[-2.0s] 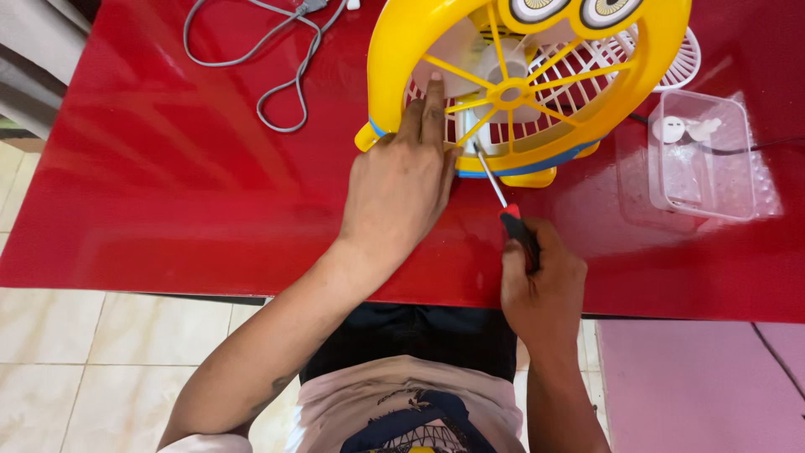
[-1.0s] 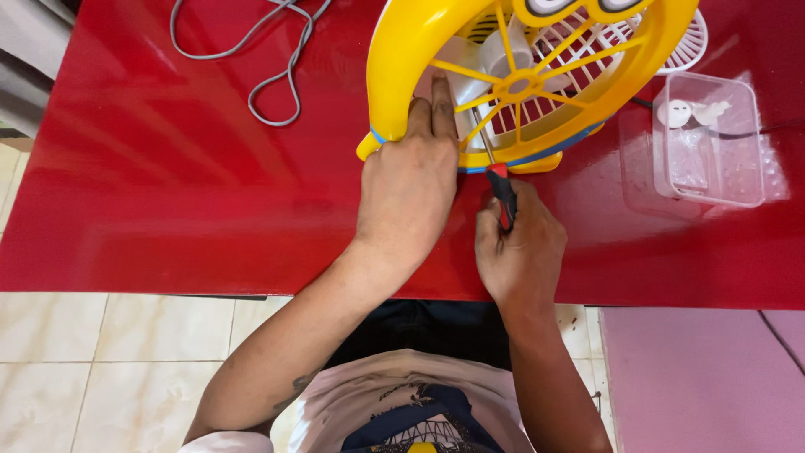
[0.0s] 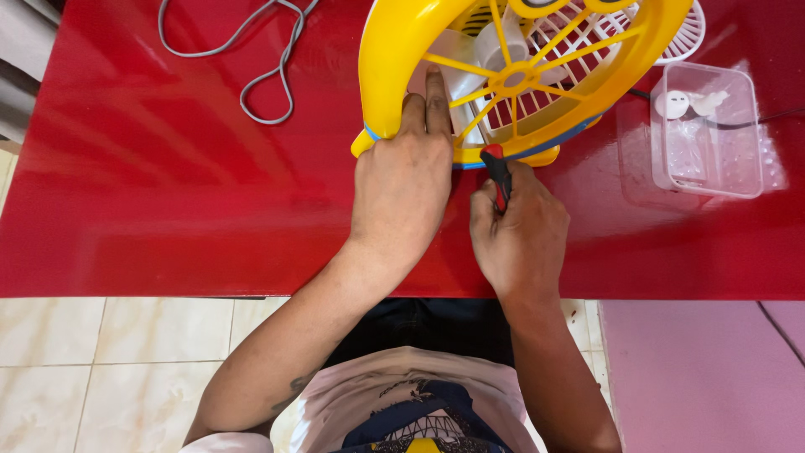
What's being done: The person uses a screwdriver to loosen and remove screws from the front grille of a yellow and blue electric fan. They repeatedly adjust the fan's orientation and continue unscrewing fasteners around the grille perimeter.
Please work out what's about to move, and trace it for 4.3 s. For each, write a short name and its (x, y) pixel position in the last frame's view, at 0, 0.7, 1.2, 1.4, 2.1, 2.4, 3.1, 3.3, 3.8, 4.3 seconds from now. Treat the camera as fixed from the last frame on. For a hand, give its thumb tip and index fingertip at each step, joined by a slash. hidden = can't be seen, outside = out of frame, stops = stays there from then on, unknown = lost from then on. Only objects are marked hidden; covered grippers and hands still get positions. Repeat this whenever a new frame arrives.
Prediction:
red and black screwdriver: (494, 164) (490, 155) (489, 147) (485, 151) (491, 144) (487, 150) (491, 150) (492, 155) (491, 151) (485, 141)
left hand: (425, 143)/(422, 68) (425, 141)/(423, 63) (425, 142)/(430, 79) (426, 144)/(430, 81) (430, 140)/(439, 86) (432, 143)/(436, 91) (430, 144)/(439, 99) (431, 143)/(443, 98) (456, 144)/(445, 113) (458, 135)/(439, 120)
right hand: (488, 184)/(498, 173) (482, 175)/(493, 152) (480, 167)/(503, 149) (477, 169)/(498, 149) (487, 160)/(503, 148) (474, 177)/(510, 143) (487, 173)/(508, 145) (482, 162)/(500, 147) (478, 173)/(510, 143) (495, 147)/(491, 156)

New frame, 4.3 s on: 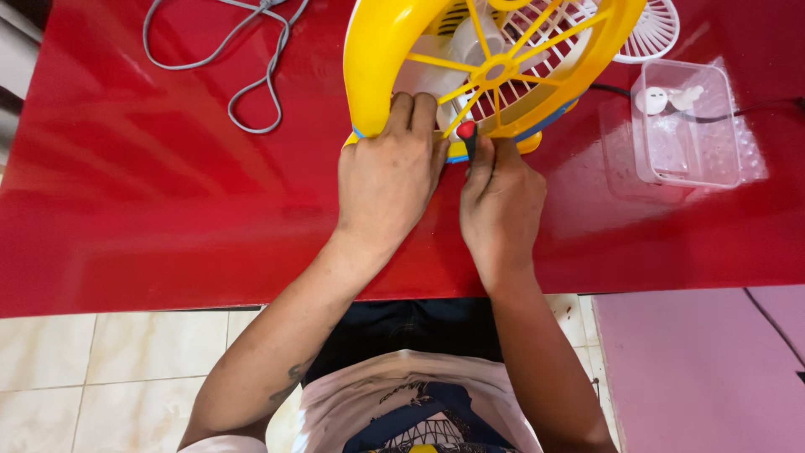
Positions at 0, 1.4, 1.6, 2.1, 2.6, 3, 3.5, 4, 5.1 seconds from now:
yellow and blue cartoon fan: (492, 69) (486, 60) (480, 84) (510, 91) (513, 57) (511, 52) (505, 28) (506, 27) (509, 41)
red and black screwdriver: (469, 138) (530, 89) (506, 95) (484, 108) (495, 87) (506, 94) (515, 70) (507, 89) (501, 104)
left hand: (441, 134)/(422, 119) (441, 101)/(418, 87) (418, 98)/(418, 91) (441, 67)/(441, 61) (450, 41)/outside (446, 54)/outside (448, 48)/outside (449, 48)/outside (458, 44)/outside
right hand: (479, 144)/(476, 153) (512, 105)/(537, 61) (491, 118)/(503, 61) (483, 140)/(487, 92) (475, 113)/(488, 69) (487, 115)/(503, 69) (499, 85)/(528, 44) (493, 100)/(509, 69) (482, 112)/(500, 81)

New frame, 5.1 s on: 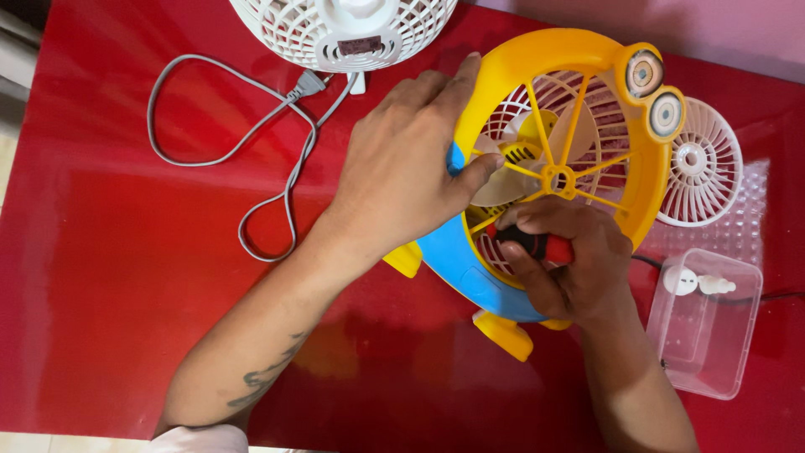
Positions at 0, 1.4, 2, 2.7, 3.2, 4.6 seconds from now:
yellow and blue cartoon fan: (546, 180) (539, 157) (545, 153) (542, 141) stops
red and black screwdriver: (526, 242) (509, 193) (513, 177) (518, 168) (516, 149) (521, 157)
left hand: (489, 163)/(468, 51) (480, 120)/(441, 29) (478, 158)/(520, 122) (481, 191)/(549, 67) (512, 196)/(555, 54) (473, 155)/(518, 113)
right hand: (503, 238)/(529, 221) (497, 201)/(546, 179) (503, 202)/(523, 167) (532, 189)/(527, 151) (509, 182)/(530, 151) (507, 192)/(546, 153)

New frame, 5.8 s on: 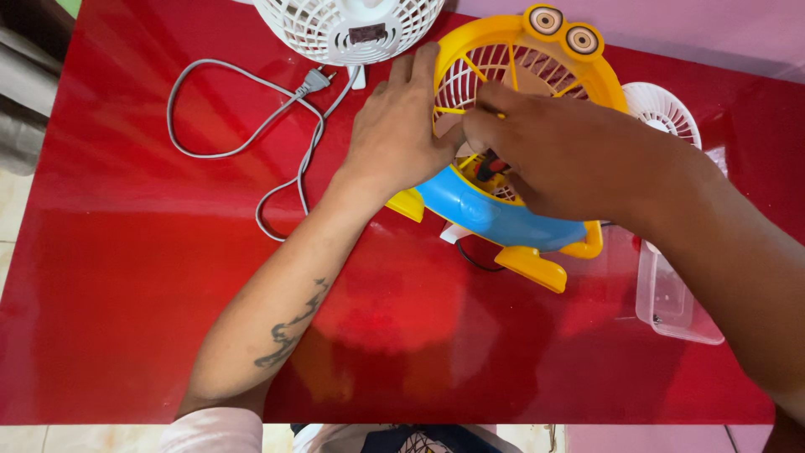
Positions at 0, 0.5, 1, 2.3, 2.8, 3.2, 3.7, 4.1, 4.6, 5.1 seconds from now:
red and black screwdriver: (489, 165) (491, 151) (489, 163) (489, 147) (490, 154) (483, 155) (488, 154) (488, 154) (486, 155) (484, 146)
left hand: (457, 131)/(429, 45) (462, 135)/(427, 46) (452, 148)/(492, 99) (460, 171)/(490, 114) (450, 157)/(483, 110) (446, 154)/(473, 113) (448, 152)/(484, 100) (450, 155)/(483, 101) (454, 150)/(480, 87) (449, 151)/(481, 111)
right hand: (504, 185)/(480, 143) (485, 175)/(514, 151) (498, 177)/(481, 155) (491, 176)/(499, 133) (500, 177)/(499, 141) (481, 179)/(469, 109) (501, 175)/(494, 132) (486, 181)/(497, 131) (482, 179)/(475, 119) (486, 175)/(506, 148)

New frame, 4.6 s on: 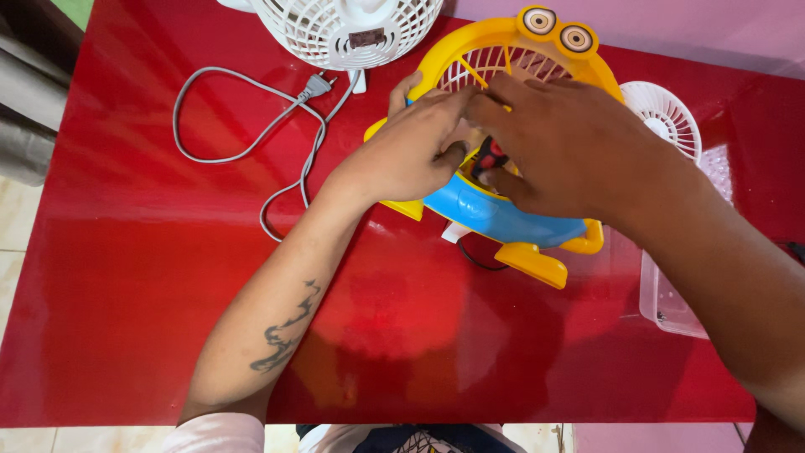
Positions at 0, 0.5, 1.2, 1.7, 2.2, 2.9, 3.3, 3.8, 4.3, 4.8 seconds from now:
yellow and blue cartoon fan: (508, 133) (509, 132) (512, 133) (517, 132) (514, 133) (518, 83) (517, 96) (508, 88) stops
left hand: (456, 152)/(482, 89) (451, 152)/(483, 113) (460, 144)/(496, 96) (450, 142)/(486, 97) (453, 118)/(475, 70) (449, 117)/(393, 23) (446, 149)/(406, 81) (439, 156)/(397, 94) (436, 162)/(388, 110) (444, 167)/(388, 121)
right hand: (485, 179)/(477, 120) (489, 176)/(509, 149) (496, 172)/(512, 149) (509, 180)/(479, 155) (491, 176)/(525, 158) (499, 171)/(514, 139) (499, 176)/(515, 153) (489, 158)/(489, 167) (479, 170)/(496, 152) (482, 169)/(500, 152)

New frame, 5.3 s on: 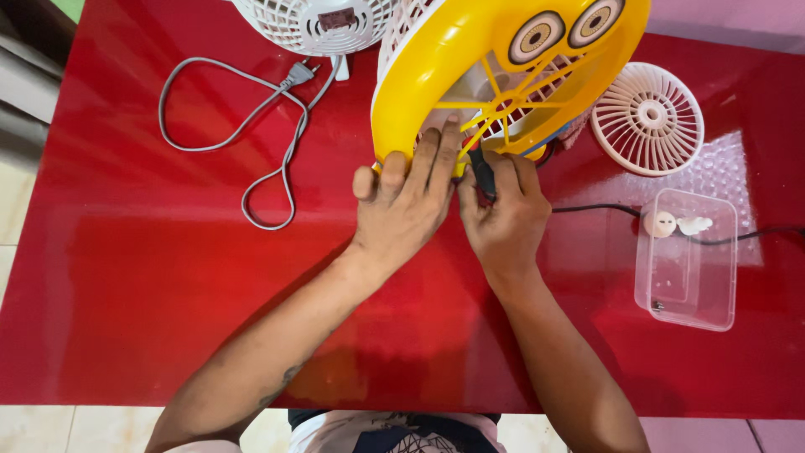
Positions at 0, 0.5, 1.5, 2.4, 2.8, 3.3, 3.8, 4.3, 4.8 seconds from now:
red and black screwdriver: (479, 166) (484, 165) (477, 163) (473, 162) (470, 161) (466, 156) (474, 160) (475, 160) (468, 162)
right hand: (472, 174)/(486, 152) (474, 157)/(483, 157) (467, 160)/(479, 162) (465, 162)/(476, 155) (465, 163)/(487, 151) (457, 162)/(472, 141) (467, 148)/(473, 155) (463, 168)/(484, 140) (455, 163)/(471, 148)

